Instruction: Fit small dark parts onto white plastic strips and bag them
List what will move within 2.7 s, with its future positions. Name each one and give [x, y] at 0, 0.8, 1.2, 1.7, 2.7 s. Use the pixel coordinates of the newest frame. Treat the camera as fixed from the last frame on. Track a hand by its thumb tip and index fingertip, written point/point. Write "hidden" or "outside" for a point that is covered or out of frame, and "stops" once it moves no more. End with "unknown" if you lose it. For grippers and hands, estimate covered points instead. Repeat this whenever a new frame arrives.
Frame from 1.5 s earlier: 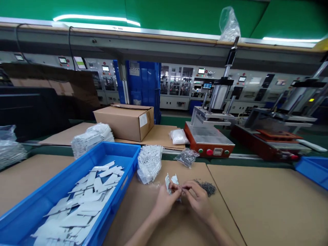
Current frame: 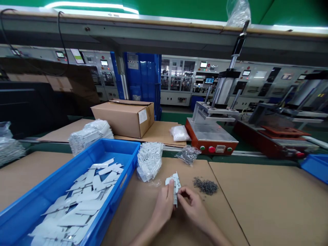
left hand: [174, 182]/[179, 197] [166, 177]/[167, 185] [169, 179]/[169, 187] [172, 181]/[170, 189] [177, 181]/[175, 179]
right hand: [180, 195]/[179, 197] [185, 191]/[181, 186] [180, 196]/[175, 188] [178, 193]/[176, 187] [182, 186]/[181, 180]

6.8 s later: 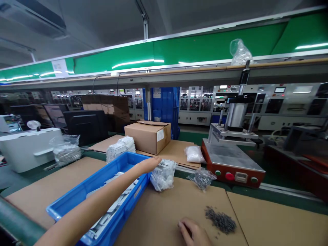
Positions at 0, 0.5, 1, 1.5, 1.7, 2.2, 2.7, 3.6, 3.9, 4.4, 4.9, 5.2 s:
stack of white plastic strips: hidden [182, 234] [187, 222] [184, 220] [181, 211] [191, 218] [189, 220] [188, 218] [193, 216] [192, 213] [190, 223] [185, 219]
left hand: [153, 163]/[159, 164] [172, 224]/[178, 223] [187, 218]/[187, 203] [190, 222]/[195, 220] [188, 218]/[188, 214] [178, 226]/[188, 215] [157, 180]/[161, 179] [160, 171]/[160, 172] [177, 201]/[179, 203] [186, 226]/[186, 203] [193, 235]/[200, 224] [195, 232]/[201, 218]
right hand: [180, 223]/[179, 234] [174, 236]/[178, 211] [191, 219]/[179, 231] [182, 233]/[178, 222] [184, 226]/[187, 199] [183, 215]/[182, 215] [182, 219]/[183, 214] [182, 216]/[181, 215] [187, 213]/[184, 205] [185, 213]/[185, 208] [182, 225]/[180, 210] [182, 226]/[177, 211]

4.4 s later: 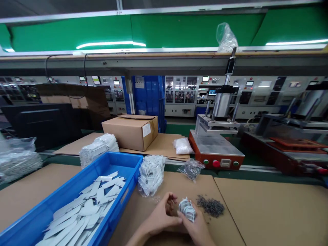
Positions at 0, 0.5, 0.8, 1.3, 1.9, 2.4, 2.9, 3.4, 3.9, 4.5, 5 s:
stack of white plastic strips: [187, 210] [186, 221] [181, 219] [180, 214] [173, 205] [172, 204] [170, 203] stops
left hand: [182, 226]/[180, 201] [190, 232]/[196, 220] [191, 230]/[197, 213] [188, 223]/[188, 222] [182, 207]/[178, 208] [181, 207]/[178, 208] [180, 203]/[176, 205] [181, 204]/[176, 204] [180, 203]/[177, 204] [182, 207]/[179, 206] [181, 205]/[177, 205]
right hand: [180, 212]/[179, 205] [177, 224]/[174, 209] [177, 226]/[172, 212] [202, 198]/[201, 192] [201, 195]/[201, 196] [202, 192]/[203, 194] [200, 193]/[200, 194] [234, 231]/[218, 227] [192, 204]/[192, 203] [184, 204]/[183, 207] [192, 204]/[192, 204]

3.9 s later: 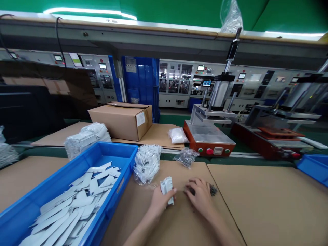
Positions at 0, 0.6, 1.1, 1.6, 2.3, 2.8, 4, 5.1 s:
left hand: [176, 189]/[173, 190] [179, 192]/[175, 192] [177, 190]/[173, 190] [178, 191]/[174, 191] [177, 191]/[173, 191] [179, 192]/[175, 193] [176, 191]/[174, 186] [172, 194]/[171, 188]
right hand: [187, 189]/[186, 188] [180, 190]/[179, 192] [189, 189]/[188, 189] [218, 202]/[208, 205] [200, 198]/[196, 196] [197, 196]/[195, 196] [181, 193]/[180, 192] [185, 195]/[186, 198]

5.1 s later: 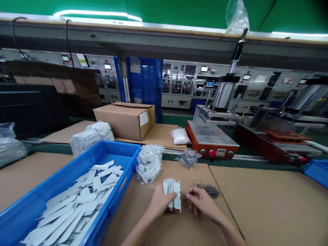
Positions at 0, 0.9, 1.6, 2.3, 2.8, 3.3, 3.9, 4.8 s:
left hand: [174, 194]/[173, 188] [181, 197]/[179, 192] [177, 194]/[174, 192] [180, 195]/[176, 192] [177, 190]/[175, 187] [178, 191]/[176, 187] [176, 190]/[174, 186] [172, 189]/[170, 190]
right hand: [187, 195]/[188, 199] [183, 200]/[183, 196] [183, 195]/[181, 194] [183, 194]/[182, 193] [182, 194]/[180, 194] [182, 191]/[184, 190] [182, 195]/[182, 198] [192, 188]/[190, 189]

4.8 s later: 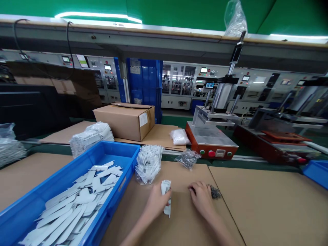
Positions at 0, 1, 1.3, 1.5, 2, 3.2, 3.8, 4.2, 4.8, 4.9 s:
left hand: [171, 190]/[170, 191] [175, 190]/[173, 189] [175, 189]/[172, 190] [172, 187]/[169, 186] [175, 189]/[172, 189] [171, 190]/[170, 191] [178, 193]/[174, 192] [173, 187]/[172, 188] [176, 191]/[173, 190] [177, 192]/[174, 192]
right hand: [191, 188]/[189, 190] [179, 195]/[179, 196] [179, 194]/[179, 194] [177, 197]/[176, 201] [181, 197]/[179, 201] [193, 189]/[190, 190] [182, 192]/[181, 192] [182, 193]/[181, 193] [179, 195]/[181, 195] [179, 195]/[181, 194]

